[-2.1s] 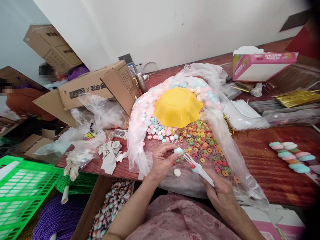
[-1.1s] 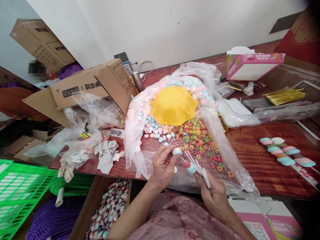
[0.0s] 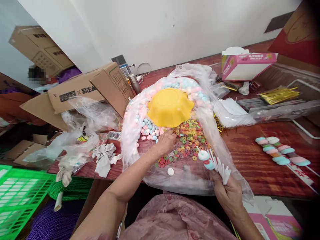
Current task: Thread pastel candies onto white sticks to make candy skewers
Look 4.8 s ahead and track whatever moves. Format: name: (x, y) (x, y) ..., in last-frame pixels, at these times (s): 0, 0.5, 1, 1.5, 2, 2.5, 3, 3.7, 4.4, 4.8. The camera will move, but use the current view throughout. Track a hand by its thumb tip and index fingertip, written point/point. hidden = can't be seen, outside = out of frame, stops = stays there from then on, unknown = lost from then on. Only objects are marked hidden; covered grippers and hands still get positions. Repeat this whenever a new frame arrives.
bundle of white sticks: (222, 170) (207, 176) (195, 168) (213, 164) (212, 174) (200, 175) (200, 175) (203, 174) (199, 172) (197, 174)
candy skewer stick: (206, 161) (194, 163) (186, 161) (201, 159) (198, 163) (192, 162) (192, 163) (191, 162) (188, 162) (186, 164)
blue and white marshmallow: (203, 155) (190, 158) (183, 156) (198, 153) (194, 158) (188, 157) (188, 159) (187, 157) (186, 160) (184, 161)
orange candy ring: hidden hidden hidden hidden (177, 148) (177, 151) (176, 151) (178, 151) (182, 159) (186, 158)
left hand: (175, 141)/(177, 143) (179, 150)/(177, 144) (171, 148)/(174, 146) (176, 150)/(178, 150) (183, 151)/(176, 149) (176, 151)/(178, 150) (175, 152)/(177, 151) (177, 154)/(178, 153) (176, 154)/(175, 152) (181, 160)/(177, 152)
right hand: (212, 173)/(210, 174) (207, 178)/(198, 170) (201, 173)/(193, 167) (207, 169)/(205, 169) (210, 175)/(203, 172) (210, 180)/(198, 169) (209, 180)/(197, 170) (204, 178)/(194, 171) stops

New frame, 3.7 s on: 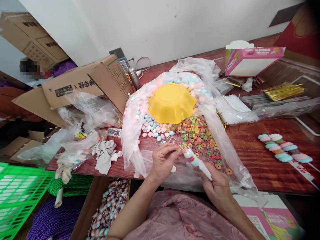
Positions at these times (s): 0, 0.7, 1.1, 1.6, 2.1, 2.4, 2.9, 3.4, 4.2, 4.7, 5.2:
bundle of white sticks: (205, 170) (201, 168) (199, 170) (208, 163) (211, 163) (213, 166) (209, 170) (207, 170) (204, 177) (204, 177) (197, 175)
candy skewer stick: (193, 159) (189, 159) (187, 160) (196, 158) (200, 157) (200, 159) (198, 160) (196, 160) (189, 165) (189, 166) (186, 164)
blue and white marshmallow: (189, 153) (187, 157) (186, 158) (194, 155) (197, 154) (198, 155) (195, 157) (193, 157) (186, 160) stops
orange candy ring: (181, 148) (184, 155) (188, 154) (193, 153) (195, 153) (196, 153) (193, 155) (191, 156) (183, 159) (183, 160) (181, 161)
yellow candy ring: hidden (178, 151) (180, 154) (191, 152) (194, 151) (195, 151) (192, 153) (189, 154) (181, 157) (181, 158) (179, 159)
pink and white marshmallow: hidden hidden hidden hidden hidden (174, 169) (178, 174) (177, 171) (168, 150) (167, 150) (170, 153)
left hand: (180, 151)/(181, 150) (179, 151)/(178, 149) (184, 157)/(180, 149) (174, 146)/(171, 136) (148, 138)/(152, 137) (172, 166)/(176, 168) (175, 175)/(178, 176) (177, 178)/(178, 182) (169, 154)/(167, 146) (167, 154)/(165, 146) (171, 158)/(170, 150)
right hand: (206, 174)/(196, 167) (205, 174)/(194, 166) (205, 176)/(194, 167) (204, 170)/(201, 167) (207, 168)/(204, 167) (209, 169)/(204, 168) (211, 173)/(202, 167) (212, 175)/(201, 166) (205, 177)/(195, 171) (205, 179)/(194, 172) (204, 180)/(192, 171)

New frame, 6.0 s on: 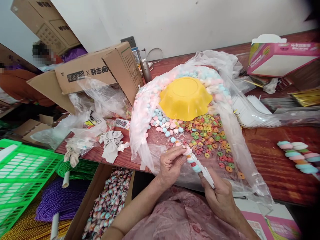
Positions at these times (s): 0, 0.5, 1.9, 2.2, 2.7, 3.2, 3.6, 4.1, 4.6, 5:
bundle of white sticks: (206, 175) (211, 172) hidden (242, 166) (251, 171) (265, 176) (257, 174) (210, 171) (205, 169) (206, 170)
candy skewer stick: (193, 162) (203, 164) hidden hidden hidden (319, 149) stops
candy skewer stick: hidden hidden hidden hidden (212, 155) (223, 155) (219, 153) (190, 156) (188, 157) (190, 160)
blue and pink marshmallow: hidden hidden hidden hidden hidden hidden (167, 127) (176, 143) (176, 145) (180, 146)
left hand: (187, 157)/(188, 151) (188, 152)/(189, 145) (174, 154)/(177, 154) (165, 137)/(167, 138) (167, 136)/(173, 135) (168, 133)/(174, 133) (173, 139)/(175, 130) (180, 150)/(176, 140) (178, 150)/(178, 143) (178, 154)/(186, 149)

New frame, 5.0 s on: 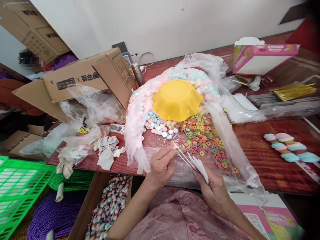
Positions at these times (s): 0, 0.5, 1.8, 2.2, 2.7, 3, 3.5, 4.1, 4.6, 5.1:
bundle of white sticks: (201, 169) (205, 167) (205, 180) (201, 178) (208, 182) (217, 161) (211, 168) (207, 169) (212, 171) (203, 175)
candy skewer stick: (186, 160) (186, 157) (189, 162) (187, 164) (187, 168) (201, 153) (200, 156) (198, 156) (194, 157) (187, 159)
blue and pink marshmallow: (175, 147) (191, 163) (194, 166) (192, 167) (194, 172) (205, 156) (204, 159) (202, 159) (199, 162) (192, 164)
yellow candy ring: hidden hidden (177, 151) (175, 155) (189, 170) (201, 152) (199, 155) (197, 156) (194, 157) (186, 159)
blue and white marshmallow: hidden hidden hidden hidden hidden hidden hidden (165, 131) (170, 143) (172, 147)
left hand: (173, 156)/(180, 150) (191, 168)/(195, 160) (182, 157)/(178, 151) (177, 159)/(177, 153) (191, 171)/(179, 145) (177, 145)/(175, 141) (169, 139)/(169, 142) (165, 138)/(167, 137) (174, 145)/(174, 141) (175, 150)/(171, 141)
right hand: (197, 174)/(192, 175) (197, 171)/(192, 173) (213, 184)/(199, 170) (210, 185)/(196, 172) (204, 184)/(192, 173) (214, 169)/(206, 161) (216, 171)/(207, 162) (215, 172)/(205, 161) (210, 174)/(202, 165) (207, 177)/(195, 167)

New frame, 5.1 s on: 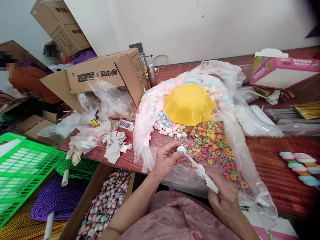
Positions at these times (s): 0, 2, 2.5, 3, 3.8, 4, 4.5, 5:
bundle of white sticks: (210, 183) hidden (226, 183) (235, 182) (258, 183) (250, 186) (215, 187) (208, 183)
candy skewer stick: (195, 165) hidden (203, 169) (206, 169) (229, 164) (223, 165) (197, 170) (195, 172)
blue and pink marshmallow: (200, 170) hidden (204, 174) (210, 174) (231, 168) (226, 168) (201, 173) (198, 176)
blue and white marshmallow: (182, 150) hidden (198, 158) (206, 168) (226, 159) (220, 160) (192, 165) (191, 167)
green candy ring: hidden hidden hidden hidden (204, 143) (197, 143) (180, 153) (181, 160)

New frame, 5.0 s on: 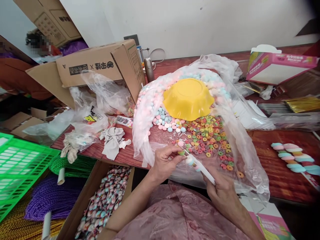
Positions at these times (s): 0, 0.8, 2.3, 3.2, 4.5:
bundle of white sticks: (206, 173) (221, 164) (216, 167) (217, 170) (208, 174)
candy skewer stick: (194, 164) (199, 162) (201, 158) (200, 160) (192, 162)
blue and pink marshmallow: (198, 167) (201, 164) (204, 161) (203, 163) (196, 166)
blue and white marshmallow: (190, 160) (195, 158) (198, 155) (197, 157) (188, 158)
green candy ring: (182, 153) (192, 156) (195, 152) (194, 153) (185, 153)
pale pink marshmallow: hidden hidden (166, 128) (172, 137) (182, 145)
left hand: (187, 157)/(183, 153) (191, 157)/(196, 155) (163, 130)/(167, 130) (173, 140)/(176, 135) (180, 151)/(186, 147)
right hand: (209, 178)/(197, 169) (204, 169)/(201, 168) (209, 168)/(205, 165) (208, 171)/(204, 166) (206, 177)/(198, 171)

